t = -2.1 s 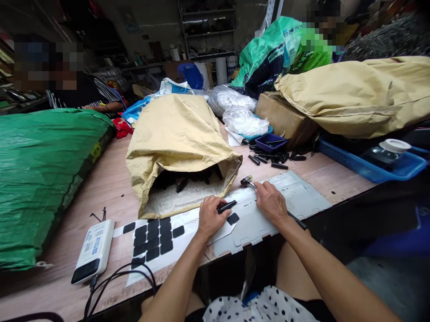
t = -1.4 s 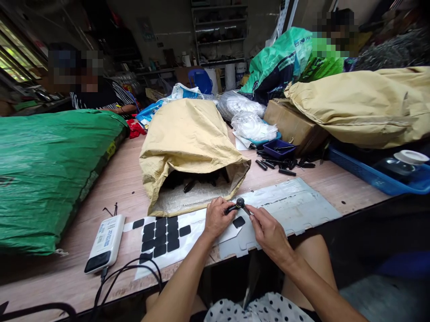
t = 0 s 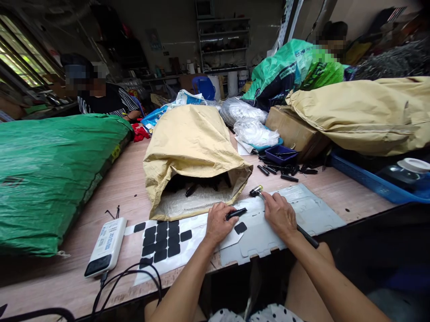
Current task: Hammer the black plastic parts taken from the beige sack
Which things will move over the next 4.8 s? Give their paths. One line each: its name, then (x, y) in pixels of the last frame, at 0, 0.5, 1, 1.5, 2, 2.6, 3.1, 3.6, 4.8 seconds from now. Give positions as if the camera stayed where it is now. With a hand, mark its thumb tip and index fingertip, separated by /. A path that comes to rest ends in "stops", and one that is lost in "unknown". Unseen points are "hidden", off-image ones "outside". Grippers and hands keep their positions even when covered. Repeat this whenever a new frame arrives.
small hammer with black handle: (260, 194) (261, 193) (261, 193) (260, 193) (261, 193) (257, 203) (250, 210) (249, 209) (265, 194)
black plastic part: (236, 214) (263, 301) hidden hidden hidden hidden hidden hidden hidden
black plastic part: (191, 190) (191, 190) (191, 190) (191, 187) (235, 212) (236, 212) (235, 214) (236, 213) (240, 210)
left hand: (237, 218)/(238, 211) (268, 308)/(273, 302) (256, 297)/(254, 284) (193, 188)/(189, 186) (236, 216)/(236, 212) (238, 216)/(236, 211) (236, 219)/(237, 212) (237, 218)/(238, 211) (236, 212)/(238, 210)
right hand: (268, 201)/(264, 193) (267, 201)/(265, 195) (267, 201)/(265, 196) (266, 201)/(265, 196) (266, 201)/(265, 196) (265, 211)/(258, 201) (259, 218)/(251, 208) (257, 219)/(249, 208) (271, 202)/(268, 193)

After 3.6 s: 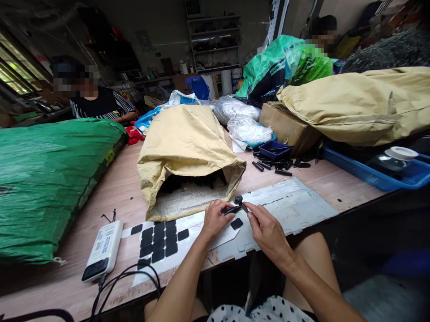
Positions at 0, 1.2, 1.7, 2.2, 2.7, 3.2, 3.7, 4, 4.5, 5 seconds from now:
small hammer with black handle: (243, 205) (259, 189) (259, 189) (259, 189) (258, 189) (259, 189) (260, 189) (243, 207) (239, 210) (257, 194)
right hand: (251, 214)/(243, 204) (265, 197)/(262, 189) (265, 197)/(263, 189) (265, 197)/(263, 190) (265, 196)/(262, 189) (265, 197)/(263, 190) (267, 198)/(263, 190) (254, 214)/(245, 204) (249, 220)/(240, 208) (265, 203)/(259, 194)

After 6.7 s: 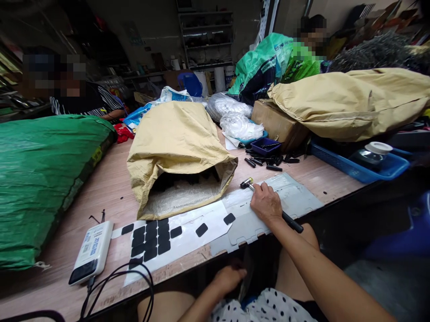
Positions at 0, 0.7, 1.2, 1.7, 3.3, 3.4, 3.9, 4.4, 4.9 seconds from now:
black plastic part: hidden hidden hidden hidden hidden hidden hidden (215, 192) (221, 208)
left hand: (253, 268)/(247, 266) outside outside unknown

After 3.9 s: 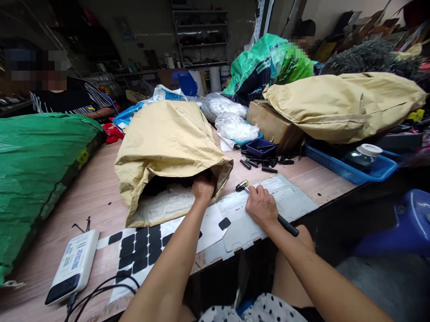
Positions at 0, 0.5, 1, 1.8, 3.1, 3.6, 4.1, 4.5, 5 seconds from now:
small hammer with black handle: (246, 188) (246, 189) (246, 188) (227, 212) (243, 188) stops
black plastic part: hidden (210, 197) (216, 213) (216, 215) (216, 211) hidden hidden hidden hidden
left hand: (213, 177)/(209, 181) (210, 201)/(210, 199) (218, 216)/(217, 212) (218, 217)/(218, 212) (216, 213)/(217, 212) (239, 285)/(235, 286) (239, 280)/(239, 279) (223, 214)/(224, 216) (194, 181)/(197, 173)
right hand: (252, 196)/(251, 191) (251, 195)/(251, 191) (253, 195)/(251, 190) (237, 217)/(228, 207) (248, 194)/(248, 188) stops

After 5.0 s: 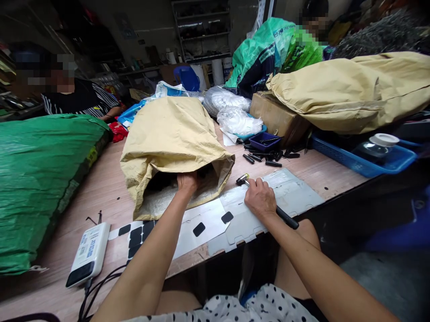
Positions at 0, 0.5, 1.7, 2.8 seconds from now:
small hammer with black handle: (246, 182) (246, 182) (235, 203) (251, 183)
black plastic part: hidden (213, 191) (222, 206) (223, 205)
left hand: (196, 176)/(199, 168) (218, 195)/(214, 190) (222, 209)/(221, 204) (221, 212)/(221, 205)
right hand: (250, 189)/(250, 183) (250, 189)/(250, 183) (241, 210)/(234, 200) (257, 190)/(254, 184)

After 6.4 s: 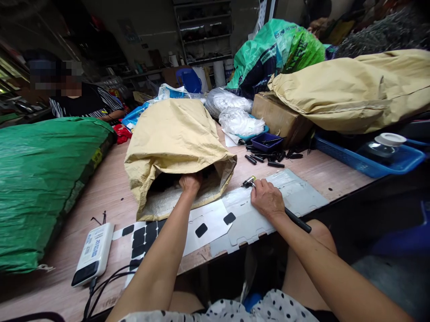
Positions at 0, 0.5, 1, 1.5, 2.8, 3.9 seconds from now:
small hammer with black handle: (253, 184) (253, 184) (253, 183) (234, 202) (253, 184) (253, 184)
left hand: (199, 173)/(198, 173) (221, 211)/(221, 207) (223, 210)/(223, 206) (223, 211)/(223, 206) (226, 214)/(226, 213) (256, 290)/(254, 290)
right hand: (255, 188)/(257, 187) (255, 189)/(257, 187) (257, 188)/(255, 186) (237, 206)/(231, 199) (257, 189)/(258, 185) (257, 190)/(257, 185)

